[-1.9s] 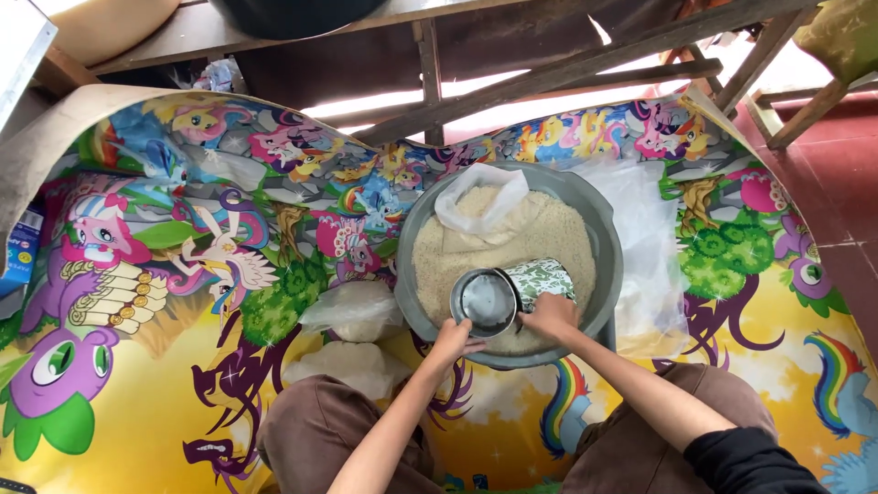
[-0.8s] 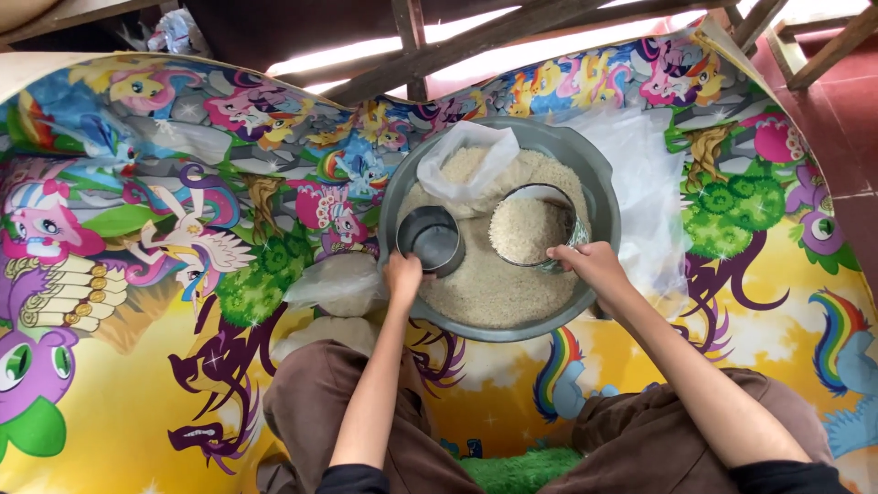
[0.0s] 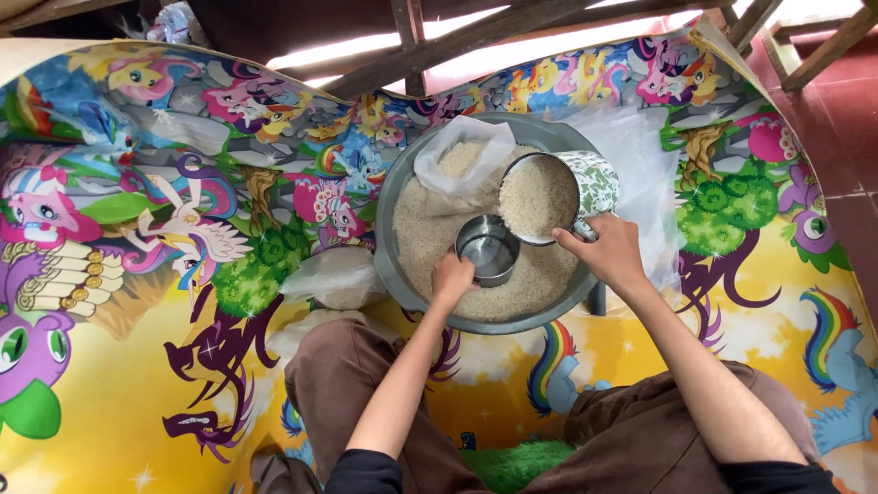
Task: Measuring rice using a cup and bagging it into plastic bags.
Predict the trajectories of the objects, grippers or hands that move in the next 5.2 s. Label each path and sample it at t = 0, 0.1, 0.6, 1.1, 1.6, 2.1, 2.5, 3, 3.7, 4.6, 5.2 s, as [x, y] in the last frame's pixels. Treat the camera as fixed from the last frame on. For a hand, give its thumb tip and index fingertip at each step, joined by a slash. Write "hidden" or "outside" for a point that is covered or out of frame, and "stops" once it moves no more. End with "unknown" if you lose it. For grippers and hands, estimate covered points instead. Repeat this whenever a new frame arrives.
green and white enamel mug: [556, 195] [553, 191] [557, 178] [559, 169] [568, 165] [579, 160] [574, 157] [559, 155] [557, 150] [572, 150] [585, 146]
left hand: [468, 261]/[462, 262] [469, 257]/[456, 259] [411, 229]/[406, 228] [373, 225]/[368, 221] [376, 240]/[368, 236] [380, 246]/[372, 242] stops
right hand: [556, 231]/[589, 247] [553, 231]/[585, 247] [550, 225]/[584, 239] [550, 227]/[583, 240] [553, 226]/[587, 240] [561, 220]/[597, 238] [556, 223]/[592, 236] [540, 220]/[577, 235] [539, 217]/[576, 235] [548, 218]/[585, 235] [557, 216]/[596, 237]

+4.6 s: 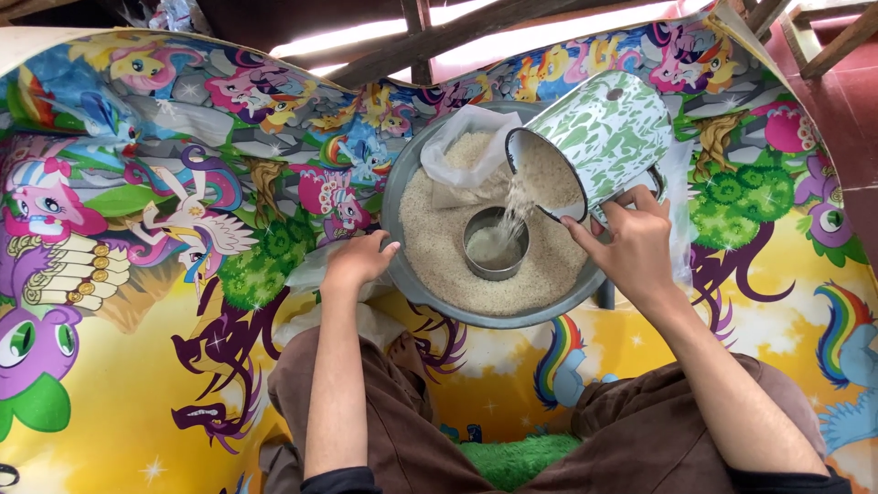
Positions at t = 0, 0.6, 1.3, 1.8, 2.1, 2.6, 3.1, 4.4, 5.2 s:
green and white enamel mug: [589, 145] [603, 141] [584, 144] [567, 143] [564, 142] [562, 137] [565, 134] [579, 130] [556, 139]
right hand: [563, 216]/[601, 233] [572, 214]/[612, 235] [561, 222]/[597, 239] [549, 219]/[585, 238] [544, 217]/[581, 235] [546, 215]/[579, 232] [546, 213]/[581, 227] [555, 210]/[591, 225] [538, 220]/[575, 233]

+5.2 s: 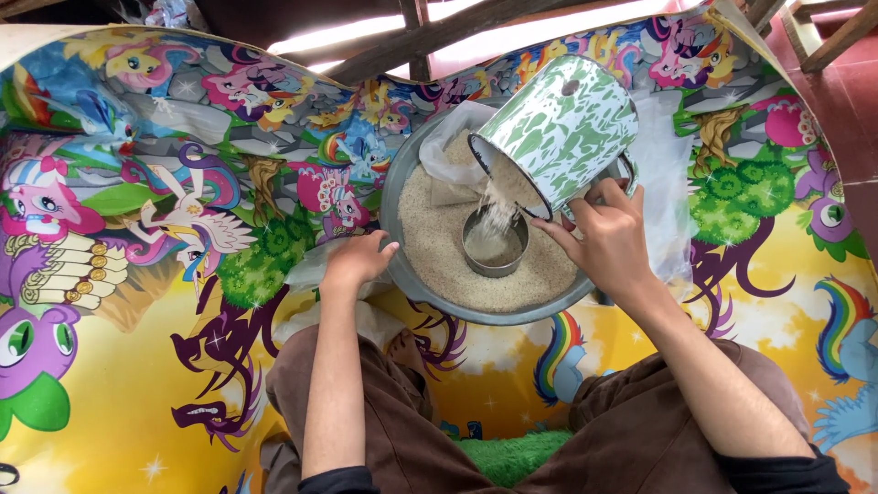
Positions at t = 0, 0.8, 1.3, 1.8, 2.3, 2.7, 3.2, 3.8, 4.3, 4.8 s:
green and white enamel mug: [556, 137] [578, 137] [587, 130] [580, 123] [562, 140] [568, 139] [564, 130] [547, 146] [567, 140] [568, 122]
right hand: [538, 219]/[575, 231] [560, 221]/[593, 232] [565, 215]/[599, 224] [556, 208]/[591, 220] [547, 223]/[581, 232] [550, 221]/[584, 230] [544, 210]/[578, 219] [537, 225]/[569, 233] [551, 220]/[584, 230] [549, 204]/[581, 213]

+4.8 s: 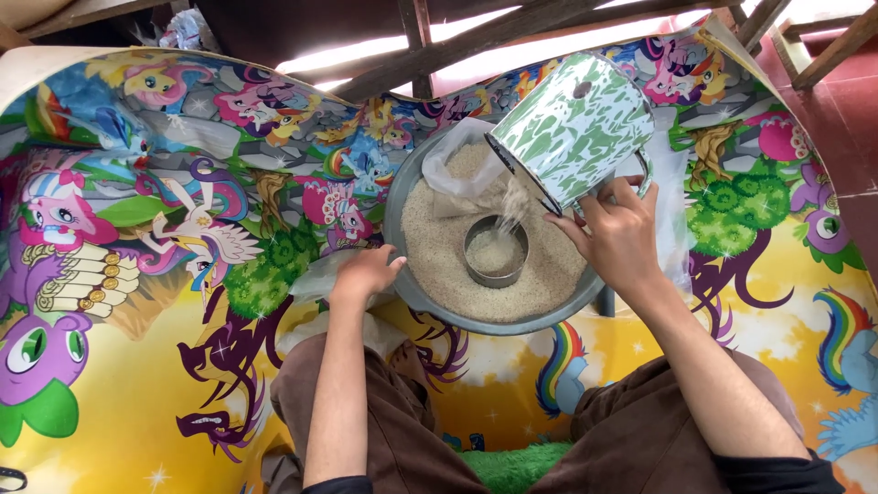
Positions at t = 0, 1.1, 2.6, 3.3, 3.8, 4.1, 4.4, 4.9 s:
green and white enamel mug: [571, 133] [566, 152] [564, 153] [531, 154] [553, 165] [556, 153] [542, 150] [538, 176]
right hand: [553, 213]/[584, 222] [552, 230]/[586, 240] [555, 232]/[584, 239] [527, 228]/[556, 228] [550, 237]/[579, 241] [553, 226]/[579, 231] [536, 221]/[561, 220] [540, 241]/[565, 243]

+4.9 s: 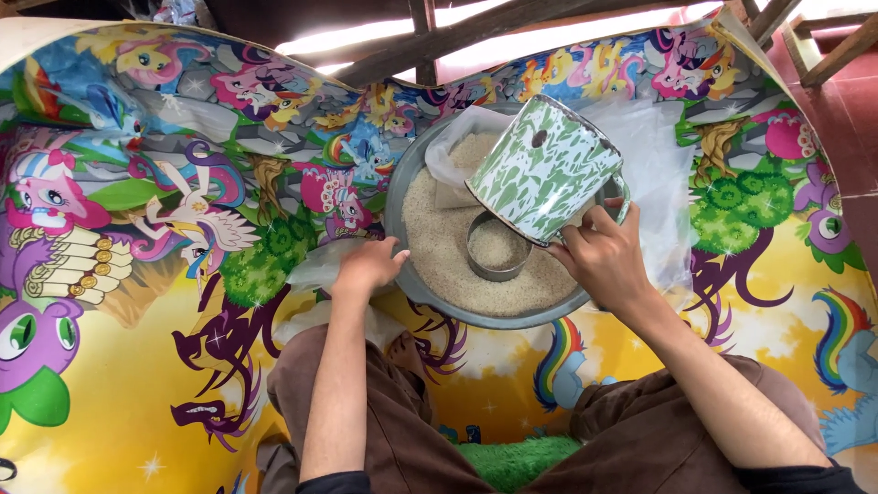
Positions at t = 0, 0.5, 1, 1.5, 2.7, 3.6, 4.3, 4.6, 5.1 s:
green and white enamel mug: [543, 170] [550, 169] [559, 166] [557, 224] [550, 221] [574, 182] [585, 163] [578, 163] [571, 162]
steel measuring cup: [499, 246] [499, 246] [505, 244] [474, 234] [445, 235] [500, 250] [492, 252] stops
left hand: [403, 252]/[393, 246] [451, 241]/[440, 233] [484, 259]/[475, 260] [455, 257]/[454, 268] [424, 250]/[423, 257] [474, 263]/[466, 247] [469, 268]/[461, 264] [471, 267]/[466, 267] [449, 243]/[446, 242]
right hand: [544, 236]/[569, 238] [553, 226]/[575, 228] [559, 226]/[578, 222] [564, 260]/[566, 262] [557, 246]/[571, 257] [577, 223]/[597, 240] [562, 233]/[599, 240] [554, 236]/[592, 240] [554, 235]/[591, 244]

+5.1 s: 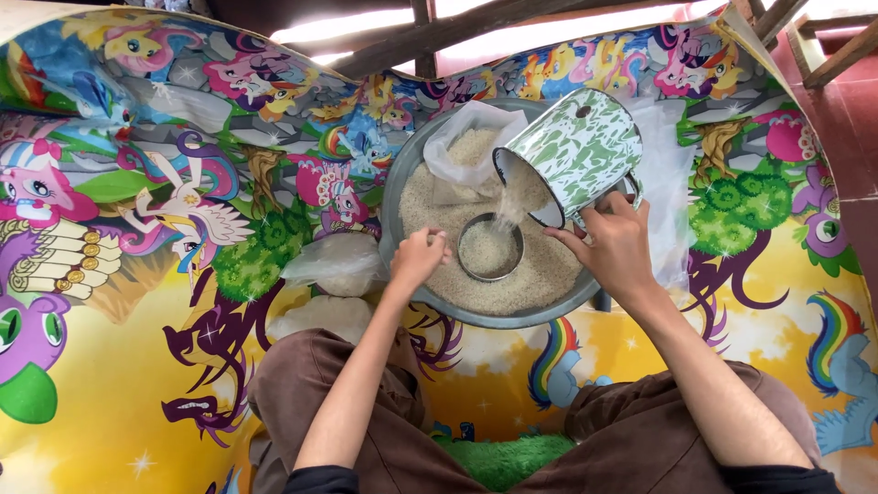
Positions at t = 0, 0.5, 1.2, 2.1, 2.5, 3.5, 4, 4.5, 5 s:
green and white enamel mug: [568, 156] [550, 161] [536, 175] [563, 155] [539, 150] [562, 164] [542, 170] [536, 156] [567, 154]
left hand: [443, 237]/[440, 235] [419, 227]/[417, 226] [424, 305]/[397, 251] [432, 314]/[408, 261] [434, 311]/[408, 262] stops
right hand: [549, 230]/[586, 239] [537, 233]/[572, 242] [528, 247]/[559, 254] [547, 232]/[584, 241] [528, 225]/[563, 232] [549, 236]/[582, 243] [539, 243]/[567, 246] [527, 228]/[559, 231] [553, 230]/[584, 232]

